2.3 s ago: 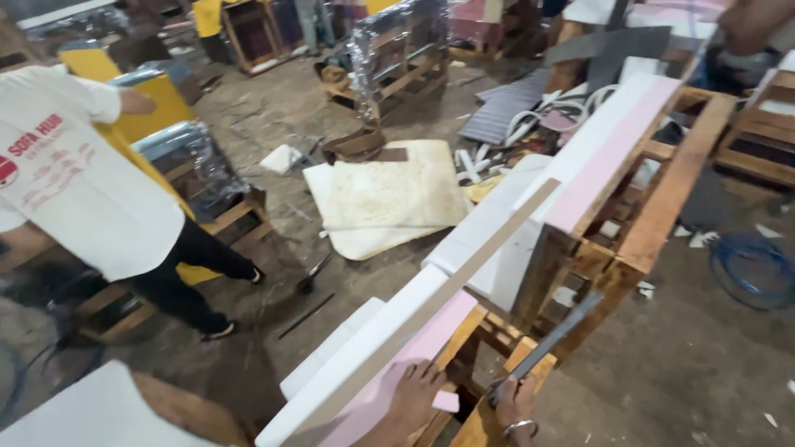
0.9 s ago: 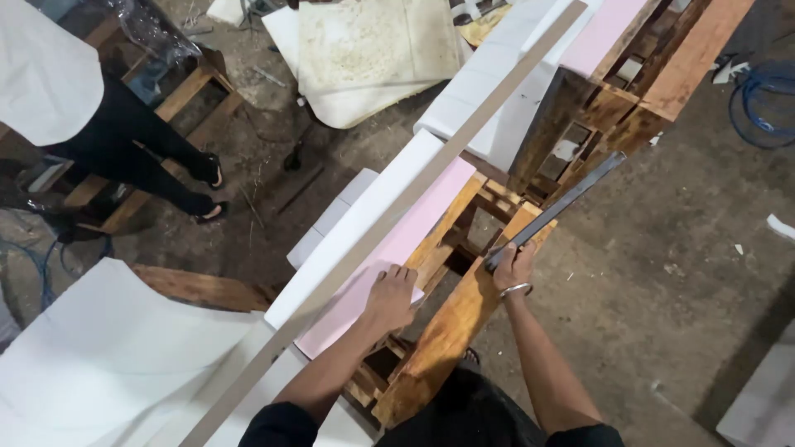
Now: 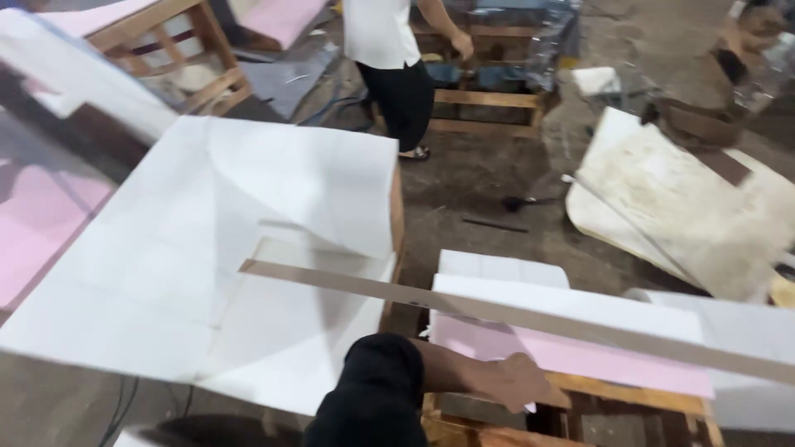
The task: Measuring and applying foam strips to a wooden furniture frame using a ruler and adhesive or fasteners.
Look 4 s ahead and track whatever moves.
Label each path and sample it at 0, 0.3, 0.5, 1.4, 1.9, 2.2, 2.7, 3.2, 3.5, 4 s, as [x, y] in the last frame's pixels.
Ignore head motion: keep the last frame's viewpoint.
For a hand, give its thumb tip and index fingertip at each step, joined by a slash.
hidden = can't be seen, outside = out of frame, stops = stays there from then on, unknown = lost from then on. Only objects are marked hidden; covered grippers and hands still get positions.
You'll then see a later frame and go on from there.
long metal blade with dark handle: hidden hidden hidden outside outside outside outside outside [747, 433] [708, 391]
pink and grey foam offcut: [529, 405] [514, 401] [512, 433] [495, 355] [469, 358] [426, 354] [407, 375] [465, 379] [451, 346] [545, 380]
left hand: [522, 404]/[542, 396] [519, 406]/[528, 399] [522, 411]/[521, 403] [508, 355]/[520, 347] [465, 361]/[463, 348] [407, 371]/[406, 359] [416, 375]/[414, 357] [481, 384]/[462, 354] [471, 347]/[445, 331] [564, 393]/[549, 362]
right hand: [572, 281]/[567, 275] [568, 266]/[572, 257] [589, 312]/[600, 303] outside outside outside outside outside [658, 430]/[671, 428] [647, 416]/[638, 406]

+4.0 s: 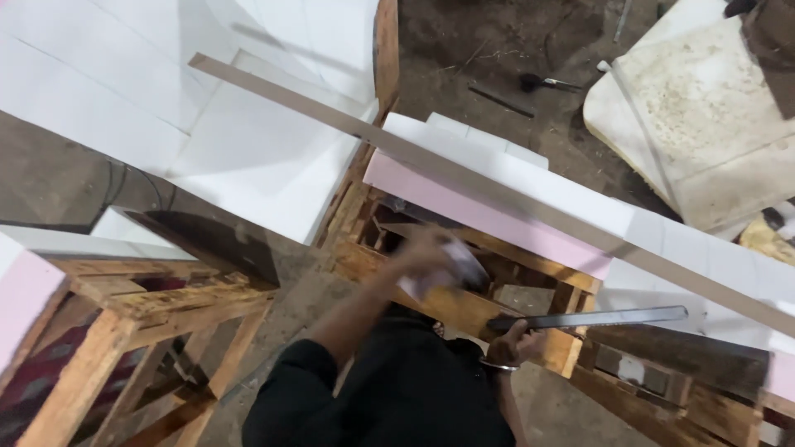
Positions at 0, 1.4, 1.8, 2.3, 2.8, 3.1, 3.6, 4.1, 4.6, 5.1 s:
long metal blade with dark handle: [590, 319] [608, 322] [615, 333] [616, 332] [639, 313] [675, 257] [659, 221] [656, 240] [660, 254] [665, 272]
pink and grey foam offcut: [450, 266] [519, 332] [516, 332] [514, 330] [536, 327] [565, 301] [566, 281] [567, 295] [564, 304] [572, 308]
left hand: [460, 280]/[463, 253] [398, 208]/[396, 199] [398, 206]/[398, 206] [397, 203]/[400, 197] [395, 199]/[396, 196] [417, 223]/[412, 214] [422, 227]/[409, 221] [446, 224]/[434, 217] [442, 221]/[440, 220] [419, 217]/[409, 207]
right hand: [528, 323]/[526, 315] [565, 325]/[555, 312] [559, 333]/[552, 319] [556, 332]/[558, 319] [576, 320]/[577, 308] [611, 290]/[604, 272] [609, 265]/[594, 251] [596, 284]/[601, 264] [600, 290]/[599, 274] [615, 294]/[604, 279]

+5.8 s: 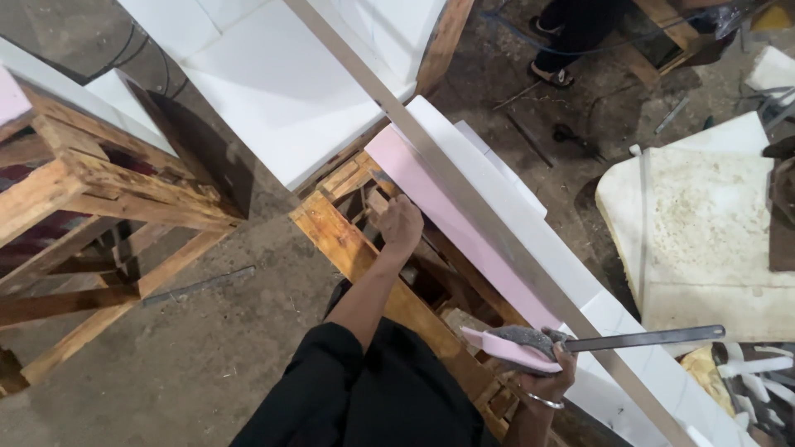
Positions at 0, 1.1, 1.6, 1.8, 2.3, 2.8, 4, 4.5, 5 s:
long metal blade with dark handle: [624, 340] [634, 348] [640, 363] [641, 362] [630, 364] [629, 363] hidden hidden outside
pink and grey foam offcut: [515, 349] [524, 352] [528, 359] [528, 360] [518, 360] [508, 360] hidden outside outside
left hand: [412, 207]/[407, 210] [437, 233]/[431, 232] [431, 226]/[427, 219] [436, 229]/[430, 225] [435, 222]/[432, 219] [434, 233]/[432, 221] [442, 235]/[438, 230] outside outside
right hand: [519, 352]/[558, 351] [509, 368]/[564, 351] [534, 361]/[565, 361] [560, 365]/[577, 357] [562, 365]/[567, 351] [550, 366]/[559, 350] unknown

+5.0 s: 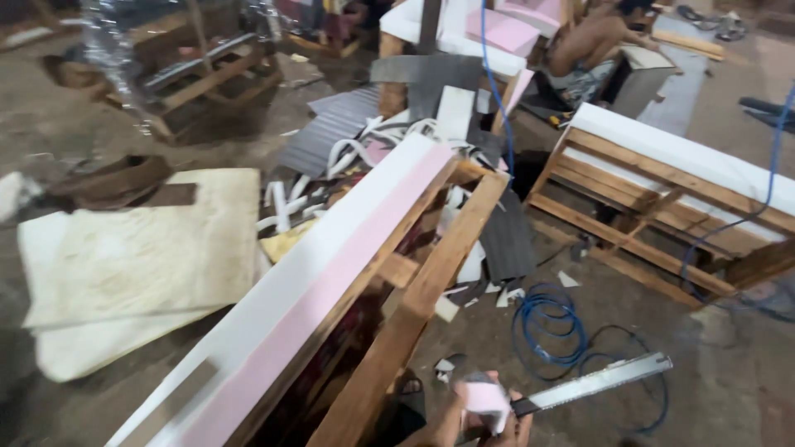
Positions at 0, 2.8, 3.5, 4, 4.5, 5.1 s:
long metal blade with dark handle: [584, 386] outside outside outside outside outside
right hand: [510, 406]/[512, 392] outside outside outside outside outside

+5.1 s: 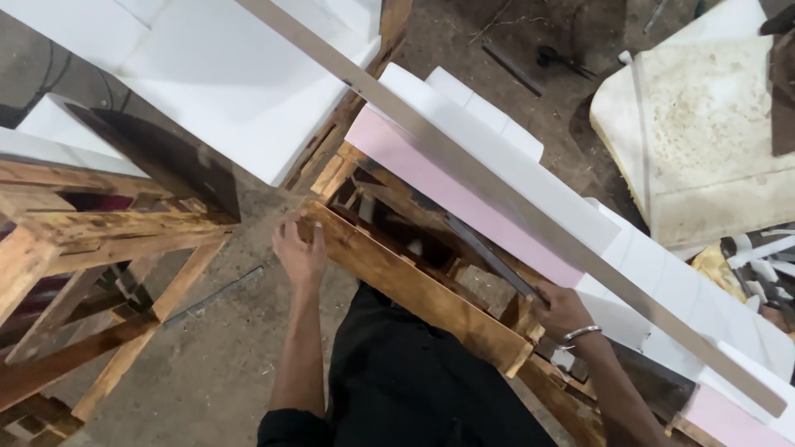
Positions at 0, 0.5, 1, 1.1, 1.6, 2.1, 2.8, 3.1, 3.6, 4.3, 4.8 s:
long metal blade with dark handle: [499, 264] [492, 259] [495, 255] [499, 258] [477, 245] [482, 247] [486, 242] [485, 244] [484, 248] [480, 251] [473, 251]
left hand: [317, 225]/[304, 213] [321, 223]/[303, 209] [320, 220]/[302, 205] [321, 220]/[304, 205] [323, 219]/[311, 205] [322, 219]/[308, 206] [321, 224]/[307, 211] [325, 225]/[309, 210] [332, 223]/[319, 211] [335, 225]/[324, 210] [379, 196]/[370, 178]
right hand: [531, 298]/[532, 296] [531, 288]/[531, 294] [537, 286]/[529, 282] [542, 293]/[533, 293] [522, 277]/[524, 284] [522, 281]/[516, 282] [527, 273]/[521, 268] [524, 277]/[520, 277] [518, 271]/[521, 285] [508, 275]/[503, 271] [502, 287]/[503, 285]

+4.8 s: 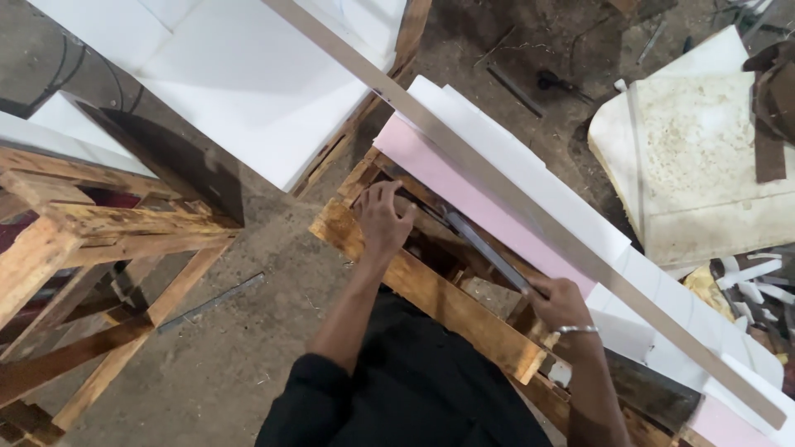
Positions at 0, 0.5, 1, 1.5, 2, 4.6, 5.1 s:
long metal blade with dark handle: [494, 257] [489, 276] [466, 235] [467, 220] [455, 223] hidden outside
long flat brown strip: [494, 180] [494, 180] [494, 180] [494, 180] [494, 180] hidden outside
left hand: [408, 199]/[399, 182] [440, 221]/[443, 221] [396, 166]/[391, 153] [333, 194]/[325, 179] [333, 200]/[325, 187] outside outside
right hand: [524, 292]/[523, 291] [521, 313]/[523, 299] [499, 266]/[497, 261] [504, 252]/[493, 246] [483, 245]/[489, 251] unknown

